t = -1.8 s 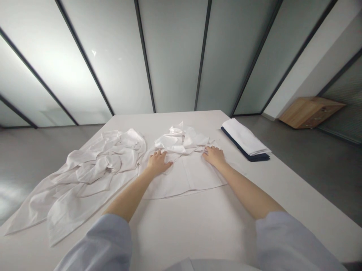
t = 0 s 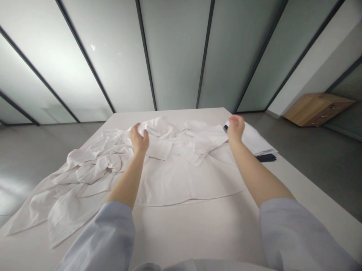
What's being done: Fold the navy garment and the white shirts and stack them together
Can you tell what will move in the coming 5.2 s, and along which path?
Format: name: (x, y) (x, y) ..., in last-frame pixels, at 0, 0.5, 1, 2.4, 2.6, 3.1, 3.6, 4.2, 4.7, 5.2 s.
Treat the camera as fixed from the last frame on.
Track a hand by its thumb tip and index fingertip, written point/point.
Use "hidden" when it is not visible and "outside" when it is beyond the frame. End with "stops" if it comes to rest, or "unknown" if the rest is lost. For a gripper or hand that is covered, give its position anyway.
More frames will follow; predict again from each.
white shirt: (183, 160) (183, 160) (187, 174) (185, 172) (185, 173) (188, 174) (187, 168) stops
left hand: (145, 130)/(140, 124) (173, 155)/(166, 146) (173, 152)/(169, 147) (174, 133)/(171, 123) (176, 145)/(174, 134) (185, 156)/(179, 147) (185, 157)/(180, 146) (183, 155)/(178, 145) (179, 136)/(186, 145) (177, 149)/(179, 147)
right hand: (232, 120)/(230, 116) (195, 152)/(195, 145) (196, 148)/(198, 145) (194, 128)/(193, 120) (192, 137)/(191, 129) (190, 155)/(193, 146) (189, 136)/(192, 136) (206, 147)/(205, 144) (190, 138)/(185, 136) (217, 144)/(215, 136)

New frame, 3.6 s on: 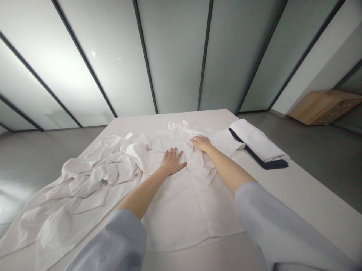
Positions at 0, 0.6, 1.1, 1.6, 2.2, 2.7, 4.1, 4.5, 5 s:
left hand: (187, 164)/(182, 151) (185, 161)/(179, 150) (180, 142)/(187, 151) (178, 157)/(180, 153) (163, 176)/(167, 172) (177, 170)/(177, 164) (170, 163)/(167, 154) stops
right hand: (191, 141)/(194, 140) (209, 152)/(208, 148) (192, 144)/(186, 141) (221, 148)/(218, 140) (232, 140)/(230, 140) (218, 148)/(219, 142) (223, 148)/(222, 146) (208, 143)/(212, 142) (219, 139)/(218, 138)

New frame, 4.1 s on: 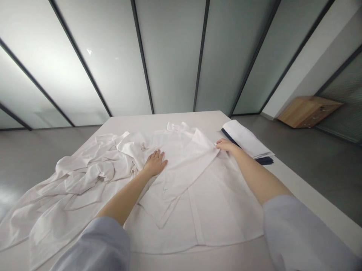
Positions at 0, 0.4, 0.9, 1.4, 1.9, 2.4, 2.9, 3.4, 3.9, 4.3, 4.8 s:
left hand: (166, 161)/(163, 153) (166, 162)/(163, 153) (166, 162)/(163, 154) (166, 163)/(163, 154) (166, 165)/(163, 156) (166, 166)/(163, 157) (166, 165)/(163, 156) (166, 164)/(163, 156) (165, 160)/(163, 154) (163, 160)/(162, 156) (165, 160)/(161, 167)
right hand: (216, 147)/(215, 145) (203, 143)/(206, 141) (212, 138)/(212, 138) (203, 135)/(201, 135) (207, 131)/(206, 132) (209, 135)/(212, 137) (220, 141)/(221, 143) (202, 150)/(204, 144) (200, 148)/(202, 141) (185, 159)/(188, 151) (186, 159)/(187, 152)

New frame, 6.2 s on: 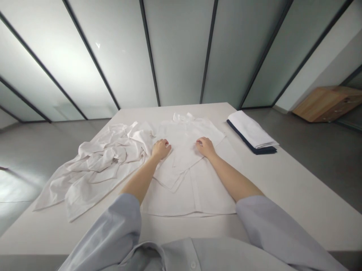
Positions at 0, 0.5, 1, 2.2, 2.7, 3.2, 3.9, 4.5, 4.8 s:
left hand: (169, 146)/(168, 145) (168, 150)/(168, 147) (162, 145)/(164, 145) (180, 148)/(182, 147) (174, 148)/(174, 141) (175, 152)/(171, 141) (157, 143)/(162, 140) (167, 142)/(163, 140) (167, 144)/(162, 138)
right hand: (197, 143)/(195, 143) (198, 143)/(196, 144) (198, 143)/(196, 144) (181, 148)/(176, 146) (219, 138)/(218, 136) (227, 144)/(223, 145) (233, 150)/(224, 151) (229, 155)/(225, 152) (232, 173)/(228, 173)

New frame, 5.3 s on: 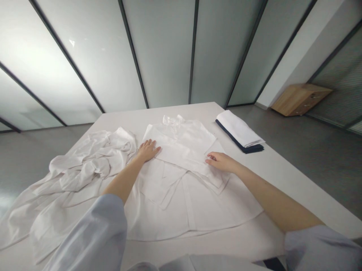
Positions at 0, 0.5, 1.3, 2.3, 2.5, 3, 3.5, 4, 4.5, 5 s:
white shirt: (182, 169) (183, 168) (181, 170) (182, 177) (183, 182) (183, 186) (182, 189) stops
left hand: (159, 148)/(155, 142) (157, 145)/(153, 140) (161, 138)/(156, 133) (164, 154)/(157, 145) (163, 158)/(156, 149) (168, 146)/(162, 139) (168, 155)/(162, 148) (163, 141)/(161, 138) (160, 135)/(163, 135) (163, 140)/(159, 135)
right hand: (206, 160)/(206, 158) (211, 155)/(211, 156) (207, 155)/(205, 149) (194, 149)/(194, 142) (194, 154)/(195, 145) (189, 143)/(190, 137) (187, 152)/(189, 147) (185, 138)/(186, 139) (189, 131)/(186, 132) (186, 134)/(188, 131)

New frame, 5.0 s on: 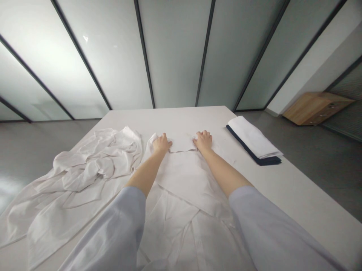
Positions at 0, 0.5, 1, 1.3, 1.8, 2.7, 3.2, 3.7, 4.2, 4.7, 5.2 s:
white shirt: (184, 197) (183, 197) (185, 196) (187, 187) (185, 167) (184, 147) stops
left hand: (170, 143)/(165, 137) (170, 144)/(163, 138) (185, 165)/(174, 155) (184, 160)/(173, 150) (177, 151)/(172, 143) (171, 153)/(168, 147) (169, 165)/(167, 157) (169, 166)/(168, 157) (169, 166)/(168, 157) (169, 167)/(167, 158) (173, 167)/(173, 164)
right hand: (195, 139)/(196, 135) (194, 140)/(198, 136) (198, 138)/(199, 135) (195, 145)/(194, 144) (186, 155)/(189, 147) (190, 158)/(191, 149) (194, 164)/(193, 157) (195, 165)/(193, 157) (195, 164)/(194, 157) (195, 164)/(193, 157) (195, 164)/(192, 163)

